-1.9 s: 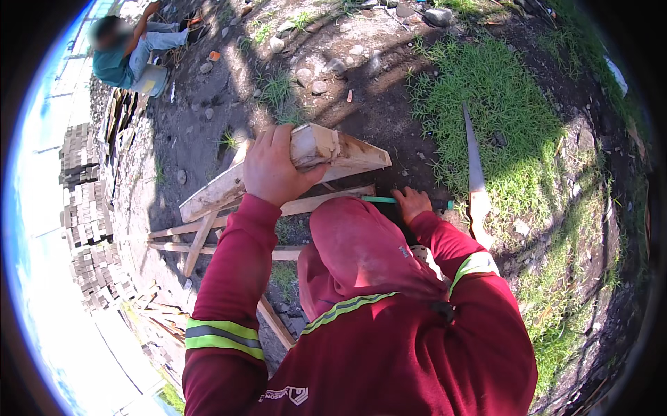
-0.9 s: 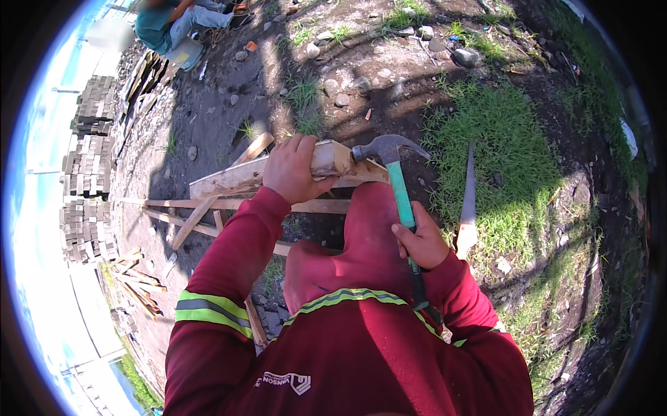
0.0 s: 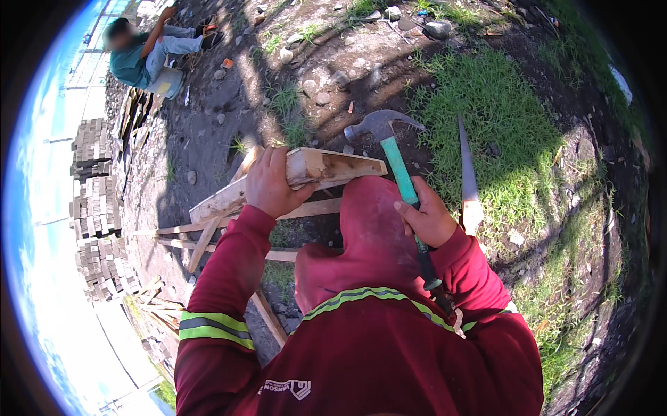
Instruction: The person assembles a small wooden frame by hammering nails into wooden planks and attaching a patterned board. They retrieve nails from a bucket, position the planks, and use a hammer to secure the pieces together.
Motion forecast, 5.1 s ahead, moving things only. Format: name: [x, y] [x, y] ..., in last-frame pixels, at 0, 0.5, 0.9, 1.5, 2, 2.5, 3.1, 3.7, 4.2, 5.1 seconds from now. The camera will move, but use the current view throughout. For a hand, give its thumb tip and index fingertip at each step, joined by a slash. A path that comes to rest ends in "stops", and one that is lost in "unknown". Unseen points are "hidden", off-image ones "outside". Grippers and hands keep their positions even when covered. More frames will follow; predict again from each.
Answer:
claw hammer with green handle: [400, 175] [445, 204] [439, 218] [435, 214] [412, 207] [412, 212] [454, 231] [471, 211] [447, 162] [413, 207]
wooden frame with patterned board: [292, 177] [301, 196] [298, 204] [292, 201] [294, 200] [293, 201] [284, 202] [274, 201] [262, 179] [257, 187]
left hand: [310, 180]/[289, 151] [318, 207]/[292, 179] [328, 236]/[307, 210] [327, 225]/[305, 192] [325, 218]/[303, 185] [327, 222]/[306, 192] [331, 227]/[310, 196] [332, 220]/[311, 186] [321, 161]/[298, 134] [312, 153]/[297, 140]
right hand: [396, 204]/[397, 190] [443, 222]/[448, 216] [436, 232]/[441, 235] [433, 228]/[435, 233] [413, 228]/[417, 224] [412, 231]/[417, 229] [458, 237]/[466, 228] [471, 220]/[482, 223] [443, 183]/[446, 192] [422, 218]/[432, 202]

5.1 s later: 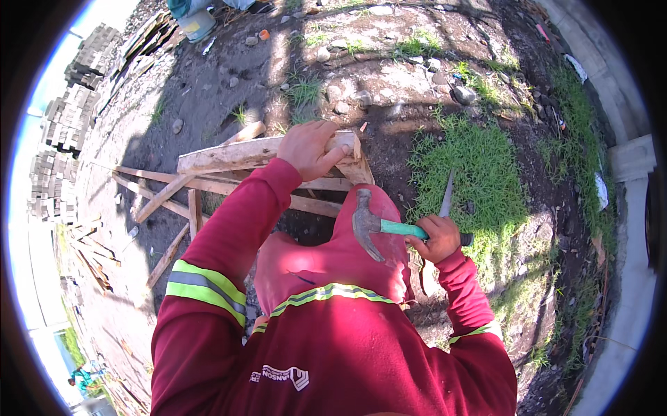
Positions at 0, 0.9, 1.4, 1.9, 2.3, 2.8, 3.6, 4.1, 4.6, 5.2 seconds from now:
claw hammer with green handle: [401, 229] [422, 203] [395, 193] [369, 105] [376, 95] [373, 100] [463, 264] [427, 305] [494, 246] [442, 158]
wooden frame with patterned board: [276, 158] [280, 161] [278, 160] [272, 154] [295, 147] [296, 153] [287, 154] [292, 154] [278, 157] [278, 157]
metal nail: hidden hidden hidden hidden hidden hidden hidden hidden [448, 269] [338, 133]
metal nail: hidden hidden hidden hidden hidden [280, 343] hidden hidden hidden [305, 112]
left hand: [344, 150]/[332, 133] [340, 173]/[329, 136] [338, 170]/[327, 136] [343, 168]/[339, 124] [230, 267]/[228, 257] [271, 334]/[272, 328] [289, 118]/[286, 109] [276, 112]/[276, 102] [390, 239]/[402, 217] [340, 124]/[345, 123]
right hand: [406, 240]/[419, 230] [415, 218]/[409, 228] [390, 210]/[389, 218] [351, 138]/[369, 126] [372, 116]/[386, 122] [366, 122]/[380, 126] [437, 283]/[439, 285] [409, 314]/[412, 317] [466, 265]/[470, 267] [422, 191]/[422, 182]

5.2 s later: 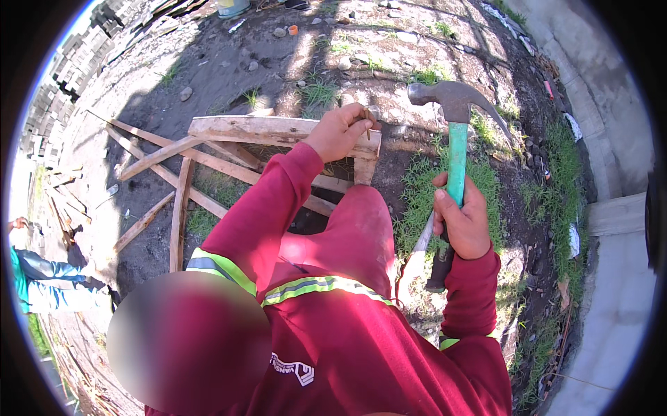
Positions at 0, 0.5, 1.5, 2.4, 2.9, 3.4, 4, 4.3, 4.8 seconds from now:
claw hammer with green handle: [456, 166] [453, 170] [445, 129] [480, 131] [452, 144] [494, 134] [434, 148] [577, 113] [615, 147]
metal nail: [340, 104] hidden hidden hidden hidden [362, 131] [357, 132] stops
left hand: [369, 122]/[372, 123] [368, 128]/[371, 128] [375, 140]/[375, 138] [372, 145]/[371, 121] [350, 155]/[339, 118] [350, 163]/[334, 137] [352, 165]/[336, 139] stops
right hand: [436, 190]/[436, 183] [438, 195]/[436, 192] [445, 161]/[452, 165] [463, 175]/[461, 170] [441, 178]/[445, 183] [457, 158]/[460, 165] [444, 166]/[456, 171] [513, 137]/[497, 142] [588, 158]/[550, 134]

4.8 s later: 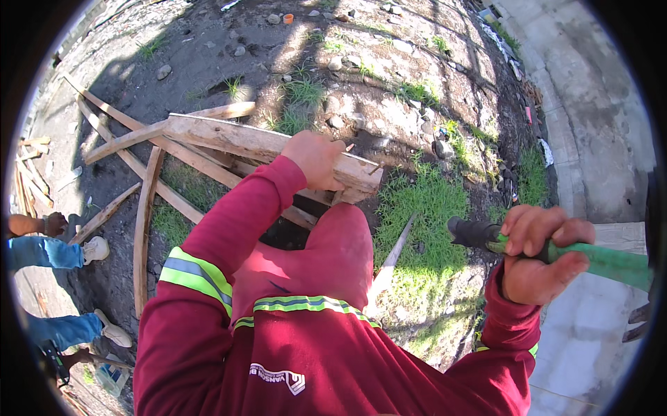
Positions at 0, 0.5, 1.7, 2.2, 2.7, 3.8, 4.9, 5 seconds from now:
claw hammer with green handle: [604, 262] [610, 279] [501, 178] [545, 189] [533, 185] [593, 241] [552, 213] [602, 304]
right hand: [582, 265]/[557, 229] [586, 280]/[562, 249] [482, 215]/[479, 217] [516, 241]/[509, 239] [507, 237]/[499, 235] [552, 246]/[545, 233] [506, 243]/[497, 238] [616, 316]/[600, 276]

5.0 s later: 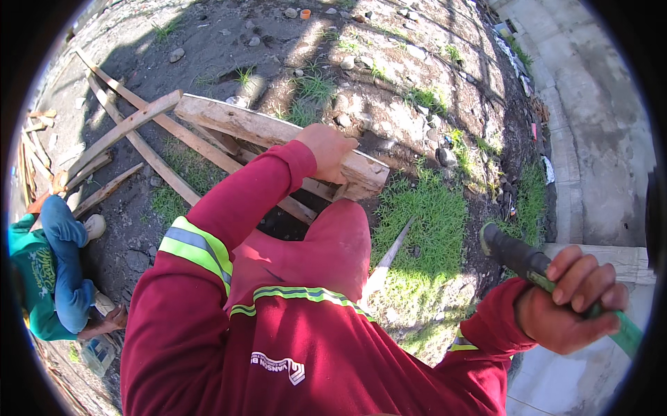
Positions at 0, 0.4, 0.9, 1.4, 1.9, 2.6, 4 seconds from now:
claw hammer with green handle: [594, 310] [471, 198] [452, 199] [446, 202] [430, 210] [583, 247] [423, 213]
right hand: [608, 322]/[593, 283] [461, 243]/[462, 245] [445, 235]/[445, 241] [437, 233]/[439, 237] [425, 228]/[428, 231] [531, 264]/[514, 258] [418, 230]/[422, 238]

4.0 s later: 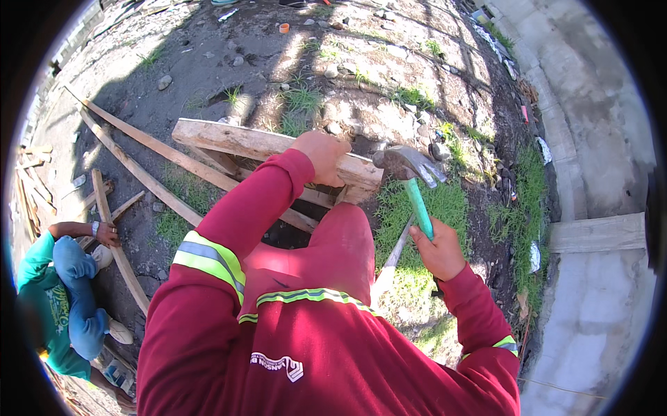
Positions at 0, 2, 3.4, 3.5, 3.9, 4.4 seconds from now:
claw hammer with green handle: [418, 206] [592, 276] [421, 213] [430, 232] [374, 323] hidden
wooden frame with patterned board: [273, 151] [277, 152] [274, 155] [274, 155] [266, 149] [267, 175]
left hand: [339, 184]/[337, 156] [340, 182]/[339, 153] [339, 185]/[339, 155] [341, 179]/[341, 148] [322, 157]/[317, 120] [239, 207]/[224, 170]
right hand: [415, 223]/[421, 230] [634, 302]/[614, 292] [411, 235]/[411, 241] [418, 250]/[418, 255] [366, 322]/[372, 328] [417, 255]/[414, 255]

